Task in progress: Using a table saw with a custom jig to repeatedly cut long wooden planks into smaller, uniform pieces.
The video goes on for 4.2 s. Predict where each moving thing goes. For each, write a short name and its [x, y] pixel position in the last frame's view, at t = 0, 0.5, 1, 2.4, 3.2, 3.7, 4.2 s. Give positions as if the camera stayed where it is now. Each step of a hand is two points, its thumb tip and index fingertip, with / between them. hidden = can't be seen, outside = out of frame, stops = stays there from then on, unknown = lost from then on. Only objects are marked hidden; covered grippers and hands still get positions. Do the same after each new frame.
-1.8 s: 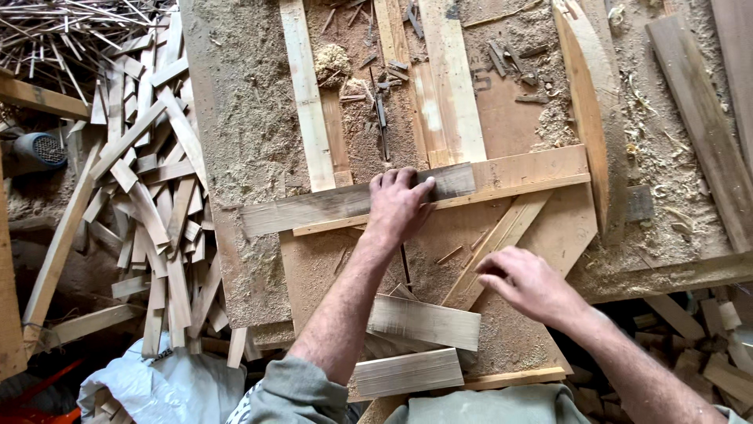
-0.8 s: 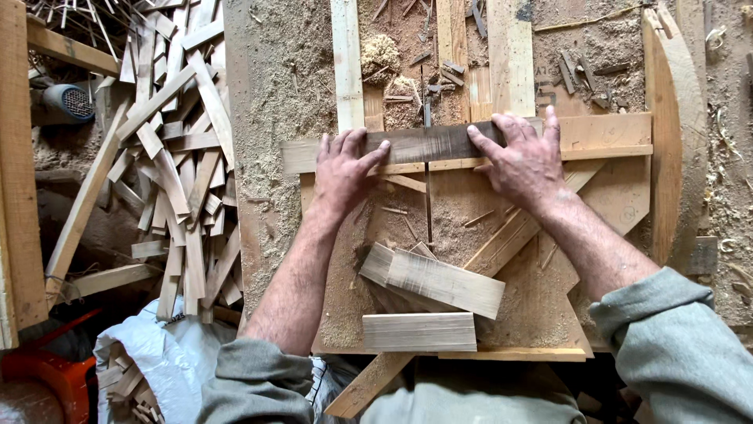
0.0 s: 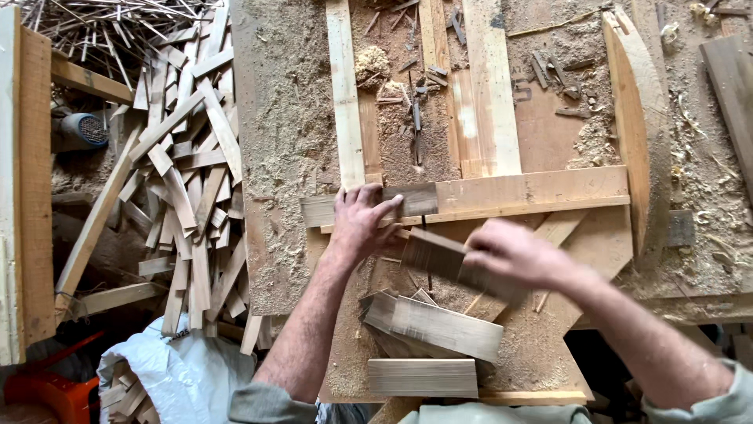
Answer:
grey-brown wooden plank: [368, 205] [444, 193] [446, 185] [456, 338] [456, 338] [456, 338] [436, 345]
stack of short wooden slats: [429, 347] [429, 347] [429, 347] [429, 347] [429, 347] [429, 347] [404, 333]
left hand: [396, 228]/[401, 200] [477, 213]/[479, 194] [388, 230]/[386, 198] [404, 236]/[398, 227] [412, 392]/[408, 401] [408, 381]/[394, 376] [403, 354]/[363, 335]
right hand: [472, 259]/[473, 253] [502, 235]/[505, 199] [470, 208]/[458, 176] [464, 286]/[474, 250] [440, 188]/[447, 176] [451, 302]/[452, 283] [421, 338]/[437, 309]

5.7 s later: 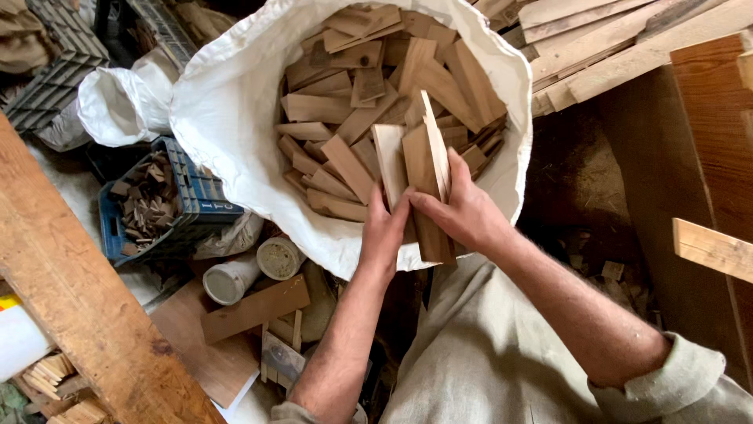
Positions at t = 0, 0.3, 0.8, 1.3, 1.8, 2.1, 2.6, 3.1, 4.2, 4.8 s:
grey-brown wooden plank: [428, 188] [391, 83] hidden hidden hidden hidden hidden hidden hidden hidden
stack of short wooden slats: [414, 174] [380, 98] hidden hidden hidden hidden hidden hidden hidden hidden
left hand: [415, 176]/[379, 168] [381, 170]/[374, 158] [640, 231]/[652, 213] outside outside outside outside outside outside outside
right hand: [411, 198]/[445, 148] [462, 235]/[459, 210] outside outside outside outside outside outside outside outside

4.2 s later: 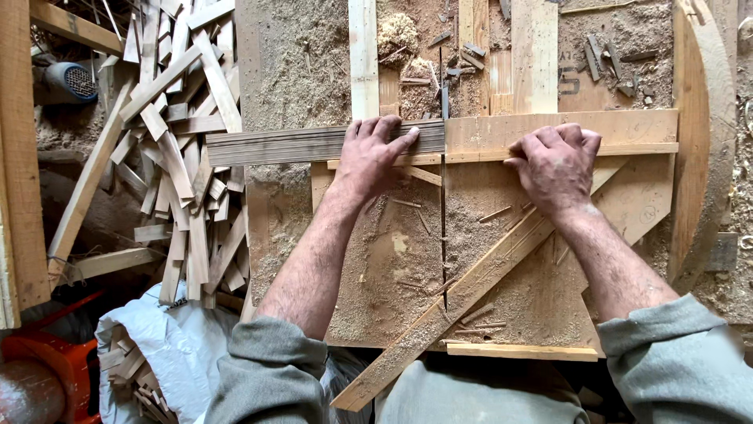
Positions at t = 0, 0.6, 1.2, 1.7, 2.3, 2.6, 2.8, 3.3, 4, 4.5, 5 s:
wooden crosscut sled jig: [482, 230] [479, 268] [478, 303] [478, 303] [481, 218] [481, 202] [481, 259] [476, 302] [480, 278] [476, 197] [481, 277]
dark striped wooden plank: [326, 144] [325, 176] [416, 202] [419, 210] [416, 126] [428, 101] [423, 160] [463, 196] [475, 181] [475, 97] [476, 280]
left hand: [400, 181]/[416, 137] [398, 211]/[414, 168] [506, 228]/[513, 197] [462, 238]/[467, 207] [380, 164]/[395, 127] [384, 144]/[397, 110] [382, 196]/[397, 162] [480, 219]/[491, 196] [401, 223]/[405, 194] [395, 143]/[405, 115] [434, 194]/[398, 179]
right hand: [515, 162]/[518, 148] [510, 189]/[513, 184] [600, 276]/[599, 269] [494, 234]/[495, 194] [500, 142]/[495, 107] [503, 126]/[495, 92] [501, 161]/[506, 137] [511, 304]/[511, 296] [495, 208]/[491, 172] [498, 125]/[492, 89] [488, 277]/[493, 265]

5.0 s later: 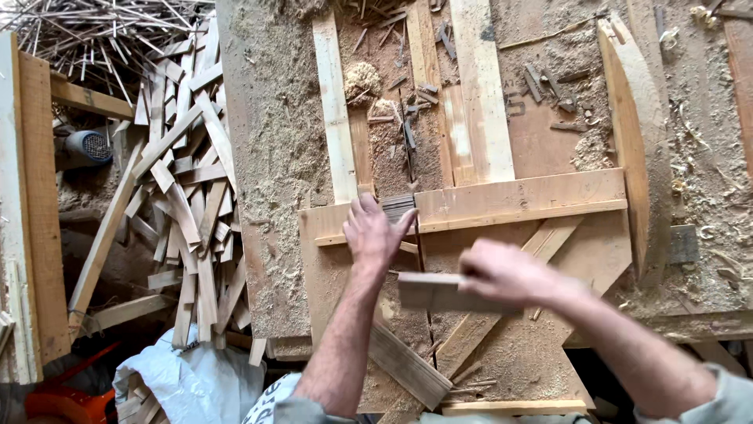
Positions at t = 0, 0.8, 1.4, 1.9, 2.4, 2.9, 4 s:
wooden crosscut sled jig: [459, 294] [459, 294] [459, 294] [459, 294] [459, 294] [459, 294] [460, 227]
dark striped wooden plank: [459, 293] hidden hidden [450, 363] stops
long plank with angled end: outside outside outside [355, 258] [301, 221] [303, 227] [299, 167]
left hand: [411, 215]/[377, 205] [463, 321]/[452, 296] [490, 347]/[489, 328] [277, 296]/[290, 266] [262, 236]/[260, 240] [320, 229]/[299, 222] [375, 189]/[383, 151]
right hand: [466, 287]/[471, 276] outside outside [518, 299]/[517, 272] [415, 224]/[422, 205] [413, 224]/[410, 213] [473, 164]/[476, 155]

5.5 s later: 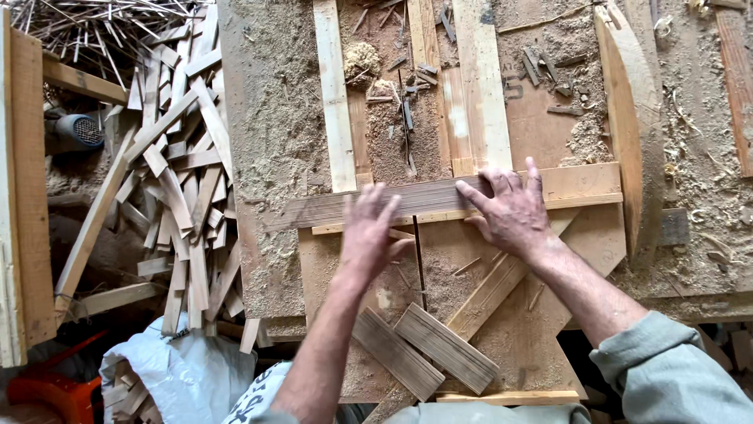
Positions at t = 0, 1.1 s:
wooden crosscut sled jig: [459, 283] [457, 265]
long plank with angled end: [388, 201] [384, 185]
left hand: [407, 238]/[402, 196] [363, 210]/[364, 186]
right hand: [468, 218]/[459, 178] [469, 168]/[474, 154]

